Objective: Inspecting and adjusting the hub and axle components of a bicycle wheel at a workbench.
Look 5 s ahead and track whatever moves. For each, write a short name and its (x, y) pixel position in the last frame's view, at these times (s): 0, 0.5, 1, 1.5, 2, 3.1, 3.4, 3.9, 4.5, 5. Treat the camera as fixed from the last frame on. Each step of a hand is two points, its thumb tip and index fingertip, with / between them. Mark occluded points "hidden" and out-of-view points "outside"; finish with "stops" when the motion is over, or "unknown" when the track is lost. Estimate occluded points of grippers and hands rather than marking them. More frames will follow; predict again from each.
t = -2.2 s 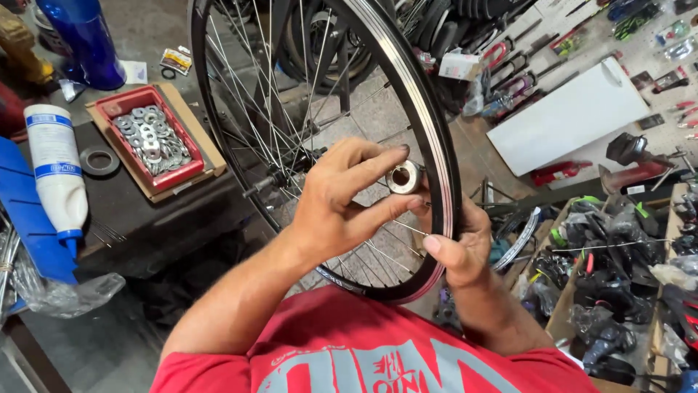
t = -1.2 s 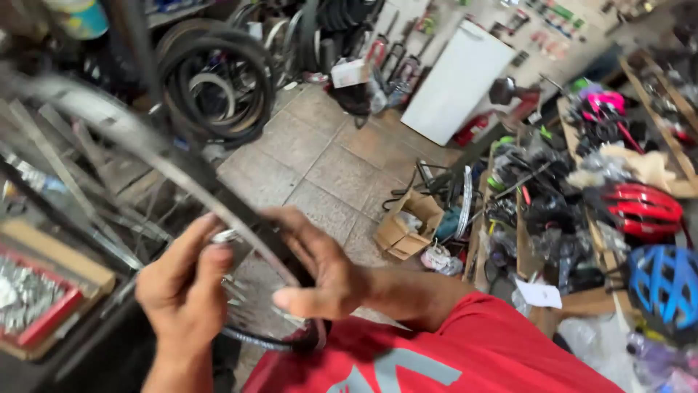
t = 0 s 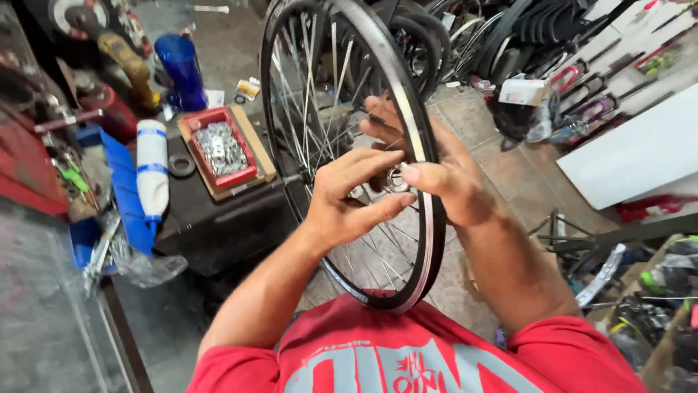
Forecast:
black spoked bicycle wheel: (347, 151) (341, 151) (349, 142) (354, 138) (343, 146) (337, 150) (344, 150) (327, 144) (341, 152) (341, 156)
round silver spoke wrench: (395, 178) (400, 164) (408, 158) (414, 160) (400, 166) (408, 159) (411, 169) (400, 160) (389, 193) (396, 157)
left hand: (408, 199)/(401, 155) (417, 182)/(402, 150) (409, 172)/(415, 146) (411, 163)/(421, 148) (413, 195)/(405, 136) (406, 173)/(408, 145) (413, 183)/(414, 159) (409, 174)/(399, 140) (403, 205)/(388, 171) (410, 178)/(398, 141)
right hand: (409, 174)/(383, 105) (429, 232)/(419, 171) (414, 226)/(433, 142) (418, 222)/(438, 161) (410, 152)/(390, 89) (428, 237)/(437, 162) (438, 239)/(455, 167) (413, 173)/(419, 91) (435, 230)/(438, 178) (430, 243)/(443, 184)

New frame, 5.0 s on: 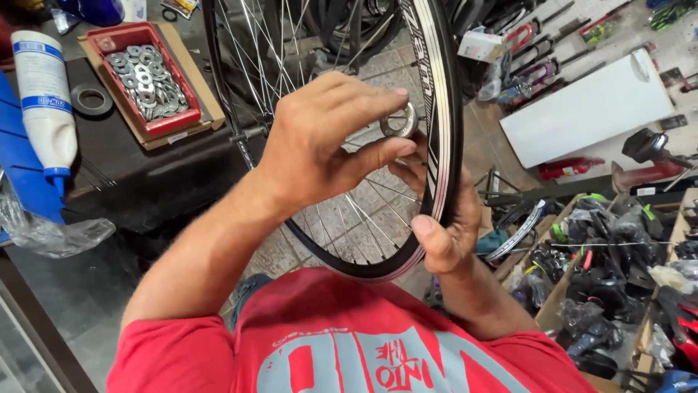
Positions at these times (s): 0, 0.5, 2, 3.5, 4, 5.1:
black spoked bicycle wheel: (316, 109) (363, 66) (336, 93) (383, 79) (397, 85) (331, 99)
round silver spoke wrench: (398, 120) (391, 115) (389, 122) (362, 116) (348, 127) (360, 86)
left hand: (412, 147)/(403, 99) (393, 124)/(392, 105) (385, 125)/(390, 95) (367, 131)/(366, 96) (363, 99)/(358, 100) (374, 106)/(359, 42)
right hand: (419, 219)/(437, 152) (393, 217)/(422, 117) (417, 137)/(425, 34) (414, 210)/(419, 103) (406, 205)/(413, 113) (402, 182)/(382, 52)

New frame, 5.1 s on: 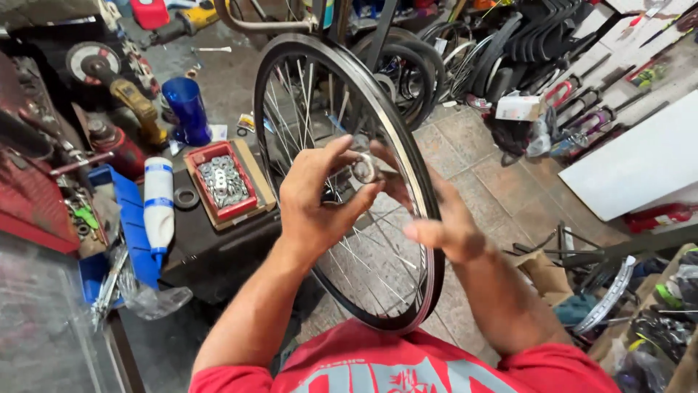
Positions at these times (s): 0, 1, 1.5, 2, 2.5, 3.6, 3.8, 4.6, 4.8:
black spoked bicycle wheel: (344, 180) (373, 158) (387, 162) (374, 174) (348, 185) (348, 180) (368, 165) (389, 181) (392, 178)
round silver spoke wrench: (363, 169) (354, 174) (367, 189) (378, 244) (396, 244) (394, 186) (383, 185) (364, 194) (362, 198)
left hand: (377, 181)/(357, 142) (352, 179)/(354, 168) (367, 168)/(360, 192) (385, 261)/(389, 233) (407, 264)/(394, 240) (403, 202)/(394, 170) (380, 196)/(384, 178) (365, 195)/(362, 185) (360, 173)/(357, 190)
right hand: (400, 234)/(380, 144) (408, 232)/(412, 164) (410, 241)/(414, 183) (410, 297)/(426, 251) (395, 273)/(406, 199) (404, 238)/(400, 176) (409, 241)/(415, 168) (408, 251)/(412, 186) (405, 252)/(416, 184)

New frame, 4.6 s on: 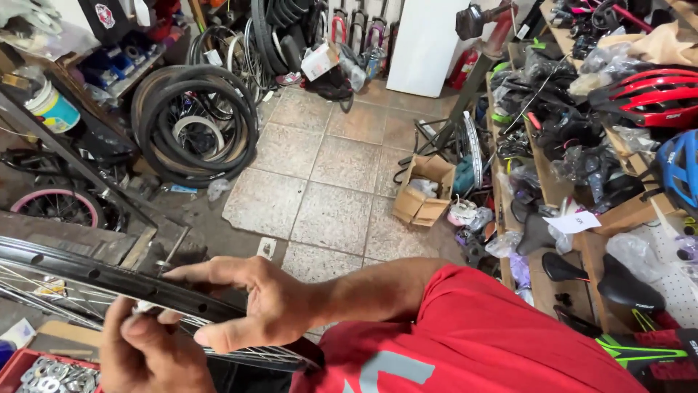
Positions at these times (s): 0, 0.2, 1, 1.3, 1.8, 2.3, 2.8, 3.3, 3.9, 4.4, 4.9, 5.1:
black spoked bicycle wheel: (125, 300) (119, 300) (107, 305) (125, 301) (113, 308) (115, 297) (118, 273) (120, 270) (122, 262) (125, 267) (128, 289) (120, 288)
round silver spoke wrench: (146, 309) (157, 308) (207, 325) (226, 332) (167, 307) (158, 284) (174, 289) (170, 291) (165, 293) (175, 300) (184, 307) (145, 299)
left hand: (137, 317)/(144, 296) (124, 295)/(149, 302) (188, 317)/(167, 302) (250, 341)/(229, 316) (194, 302)/(130, 296) (188, 278)/(142, 273) (185, 277)/(161, 273) (140, 283)/(164, 282) (164, 301)/(161, 277) (212, 311)/(210, 291) (206, 312)/(157, 297) (174, 301)/(116, 296)
right hand: (207, 339)/(168, 273) (203, 344)/(162, 274) (164, 329)/(92, 280) (238, 345)/(175, 297) (241, 317)/(198, 268) (239, 299)/(205, 263) (228, 322)/(177, 258) (229, 326)/(179, 255) (233, 321)/(190, 260) (271, 340)/(245, 288) (279, 342)/(238, 299) (277, 343)/(245, 286)

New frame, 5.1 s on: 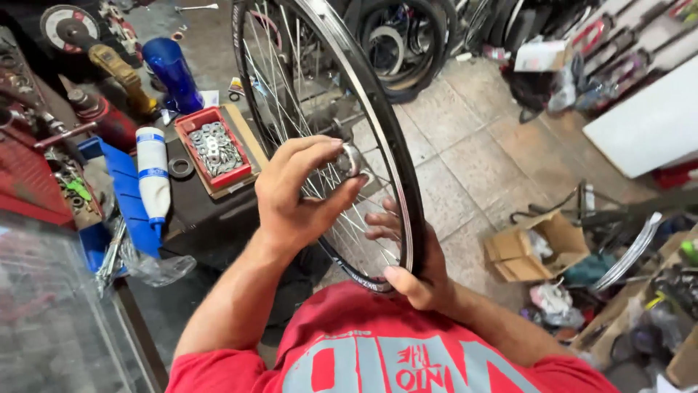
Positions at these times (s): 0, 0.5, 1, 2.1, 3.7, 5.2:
black spoked bicycle wheel: (325, 136) (320, 140) (329, 121) (327, 132) hidden (354, 130)
round silver spoke wrench: (348, 160) (359, 154) (345, 159) (356, 162) (411, 160) (366, 165)
left hand: (359, 178)/(337, 143) (375, 175)/(356, 139) (349, 163)/(348, 148) (344, 150)/(342, 136) (424, 176)/(412, 144) (378, 159)/(379, 144)
right hand: (386, 271)/(402, 210) (388, 265)/(396, 206) (389, 262)/(390, 194) (365, 214)/(366, 212) unknown

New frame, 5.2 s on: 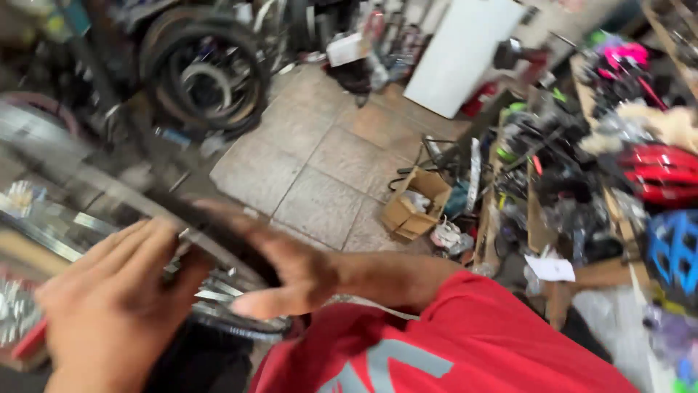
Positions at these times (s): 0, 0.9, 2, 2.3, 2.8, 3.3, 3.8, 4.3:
black spoked bicycle wheel: (125, 229) (146, 226) (89, 273) (109, 266) (104, 257) (117, 248) (115, 254) (109, 255)
round silver spoke wrench: (180, 249) (183, 269) (147, 269) (188, 255) (186, 249) (194, 253) (183, 253) (201, 247)
left hand: (193, 234)/(182, 220) (187, 271)/(168, 246) (178, 264)/(102, 249) (208, 259)/(168, 245) (208, 260)/(177, 236) (219, 263)/(205, 254) (203, 263)/(191, 253) (203, 260)/(193, 238)
right hand: (239, 301)/(195, 206) (233, 295)/(207, 224) (223, 280)/(197, 209) (248, 275)/(226, 211) (249, 275)/(223, 199) (264, 266)/(237, 205) (258, 269)/(233, 207) (249, 290)/(230, 215)

